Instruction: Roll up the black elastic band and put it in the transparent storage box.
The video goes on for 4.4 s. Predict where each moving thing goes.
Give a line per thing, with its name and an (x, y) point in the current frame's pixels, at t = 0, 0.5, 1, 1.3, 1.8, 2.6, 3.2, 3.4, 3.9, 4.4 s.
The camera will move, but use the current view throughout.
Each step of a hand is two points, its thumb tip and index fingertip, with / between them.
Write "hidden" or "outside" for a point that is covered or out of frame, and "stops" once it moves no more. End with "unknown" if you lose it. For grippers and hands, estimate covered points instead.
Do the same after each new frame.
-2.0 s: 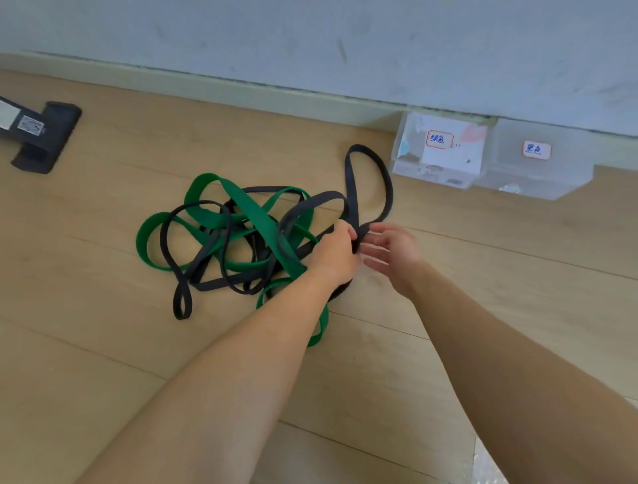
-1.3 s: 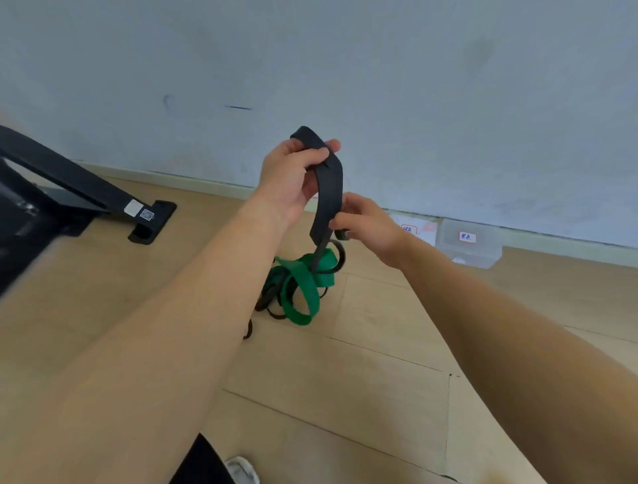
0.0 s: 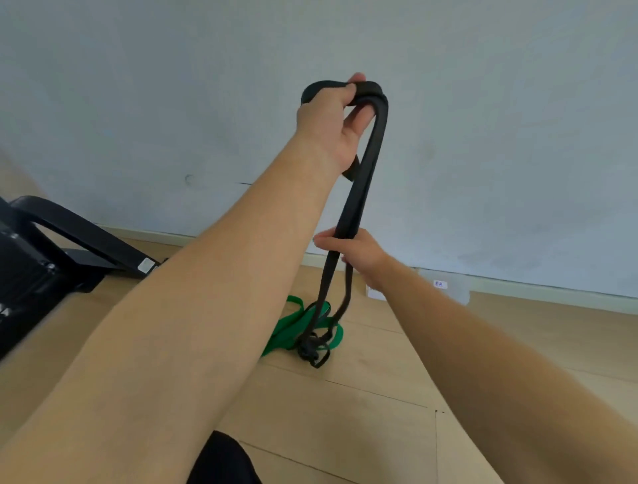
wide black elastic band: (359, 195) (408, 164) (372, 40) (340, 228) (367, 246) (400, 301) (362, 315) (361, 316) (364, 308) (368, 307)
left hand: (360, 96)/(358, 90) (295, 101)/(286, 90) (285, 128)/(281, 121) (305, 157)/(303, 146) (358, 212)/(353, 196) (349, 275)/(356, 285) (349, 251)/(350, 240) (372, 226)/(375, 225) (372, 220)/(381, 239) (362, 214)/(376, 234)
right hand: (314, 246)/(314, 239) (358, 158)/(352, 189) (379, 103)/(390, 106) (406, 211)/(405, 210) (395, 266)/(388, 240) (383, 261)/(386, 281) (356, 341)/(349, 323) (343, 330)/(340, 307) (380, 235)/(352, 241) (372, 232)/(349, 254)

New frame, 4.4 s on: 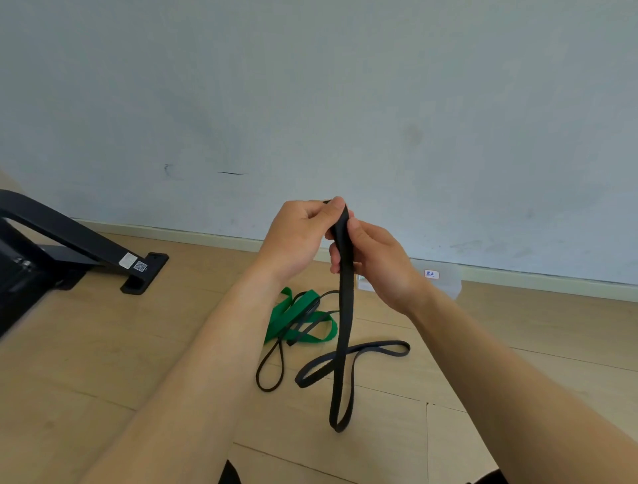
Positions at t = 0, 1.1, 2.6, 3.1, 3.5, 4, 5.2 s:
wide black elastic band: (346, 299) (374, 313) (387, 309) (378, 312) (367, 307) (382, 303) (375, 294)
left hand: (337, 197)/(354, 219) (335, 231)/(332, 229) (351, 264)/(353, 249) (356, 260)/(350, 247) (358, 245)/(351, 238) (360, 260)/(364, 245) (362, 242)/(361, 230)
right hand: (350, 217)/(326, 242) (351, 243)/(344, 267) (361, 250)/(350, 263) (363, 253)/(350, 255) (362, 248)/(353, 256) (362, 253)/(359, 259) (372, 234)/(356, 257)

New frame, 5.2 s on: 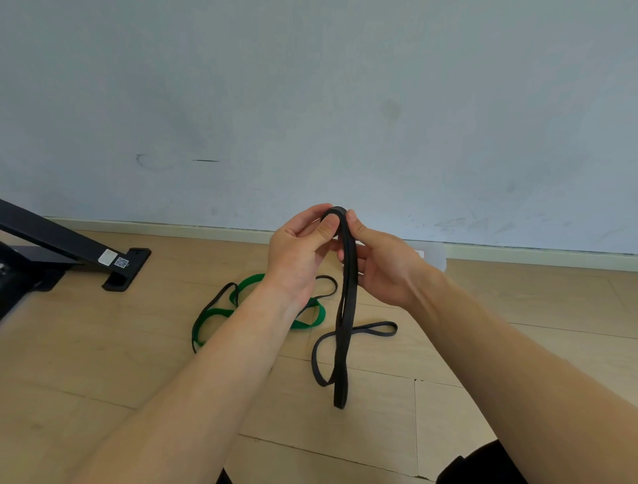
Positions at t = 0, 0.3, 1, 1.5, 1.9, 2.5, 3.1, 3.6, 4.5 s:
wide black elastic band: (350, 274) (352, 269) (360, 267) (363, 256) (363, 268) (350, 246) (362, 254) (344, 232) (336, 223)
left hand: (334, 221)/(333, 210) (342, 223)/(342, 216) (342, 233)/(339, 215) (347, 227)/(341, 213) (353, 260)/(356, 251) (334, 216)/(336, 214) (352, 256)/(358, 240) (339, 222)/(343, 216) (329, 210)/(331, 208)
right hand: (343, 213)/(329, 238) (349, 212)/(326, 236) (350, 222)/(331, 245) (349, 218)/(330, 235) (339, 236)/(327, 264) (343, 220)/(335, 253) (341, 229)/(346, 264) (352, 218)/(343, 248) (351, 207)/(316, 241)

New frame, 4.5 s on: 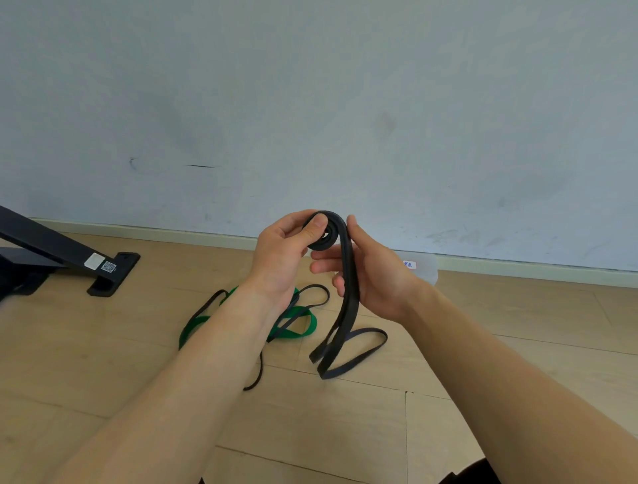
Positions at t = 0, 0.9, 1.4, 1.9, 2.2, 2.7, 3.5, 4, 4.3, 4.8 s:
wide black elastic band: (331, 233) (326, 270) (324, 244) (327, 253) (323, 273) (315, 257) (324, 244) (323, 255) (323, 244) (325, 259)
left hand: (325, 219)/(326, 217) (337, 256)/(342, 250) (319, 226)/(322, 222) (324, 230)/(332, 227) (334, 263)/(338, 253) (322, 237)/(327, 234) (310, 228)/(319, 229) (323, 238)/(326, 233) (315, 229)/(316, 224) (330, 246)/(330, 236)
right hand: (347, 217)/(311, 250) (326, 240)/(326, 280) (339, 228)/(333, 265) (337, 231)/(322, 264) (327, 246)/(338, 282) (332, 249)/(330, 246) (322, 244)/(333, 218) (330, 250)/(339, 246) (328, 250)/(325, 239) (328, 261)/(329, 249)

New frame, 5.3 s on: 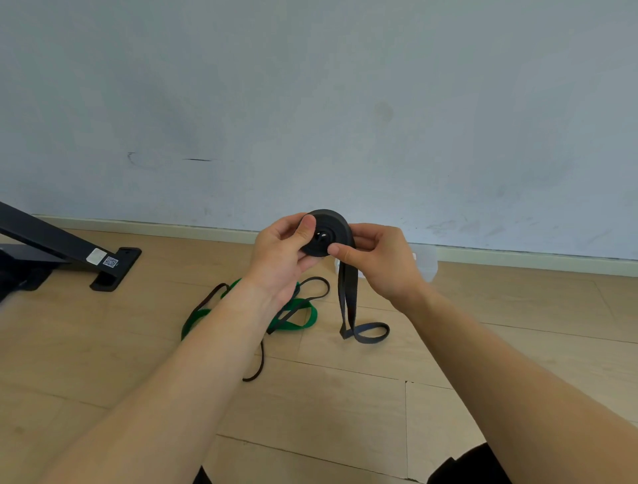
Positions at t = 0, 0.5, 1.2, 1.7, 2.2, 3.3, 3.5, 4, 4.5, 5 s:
wide black elastic band: (324, 234) (319, 260) (323, 234) (319, 254) (315, 241) (318, 243) (319, 243) (324, 249) (322, 270) (322, 263)
left hand: (311, 220)/(317, 221) (329, 260)/(337, 238) (315, 223)/(314, 209) (333, 249)/(336, 236) (320, 221)/(320, 213) (324, 231)/(326, 220) (324, 226)/(325, 218) (327, 228)/(330, 226) (338, 258)/(339, 244) (335, 246)/(333, 234)
right hand: (332, 248)/(333, 231) (326, 268)/(325, 257) (333, 242)/(332, 229) (322, 261)/(321, 250) (329, 252)/(331, 237) (332, 249)/(330, 235) (335, 243)/(335, 234) (340, 240)/(341, 237) (329, 259)/(332, 256) (333, 256)/(333, 250)

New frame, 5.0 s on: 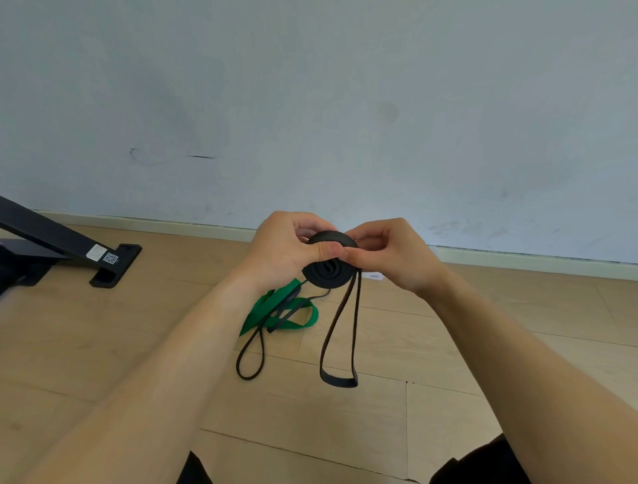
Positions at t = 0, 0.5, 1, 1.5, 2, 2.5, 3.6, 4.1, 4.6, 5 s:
wide black elastic band: (329, 261) (329, 237) (329, 246) (336, 247) (330, 250) (331, 234) (332, 252) (328, 257) (336, 254) (331, 260)
left hand: (342, 245)/(341, 232) (320, 218)/(319, 211) (331, 234)/(333, 221) (335, 240)/(336, 224) (335, 244)/(337, 224) (321, 224)/(320, 212) (334, 253)/(331, 231) (330, 260)/(330, 238) (338, 257)/(332, 237) (336, 264)/(333, 243)
right hand: (340, 254)/(340, 249) (342, 244)/(340, 232) (344, 253)/(343, 236) (351, 247)/(349, 234) (348, 255)/(346, 241) (345, 248)/(344, 236) (349, 257)/(347, 244) (344, 263)/(343, 249) (351, 254)/(348, 243) (345, 257)/(339, 241)

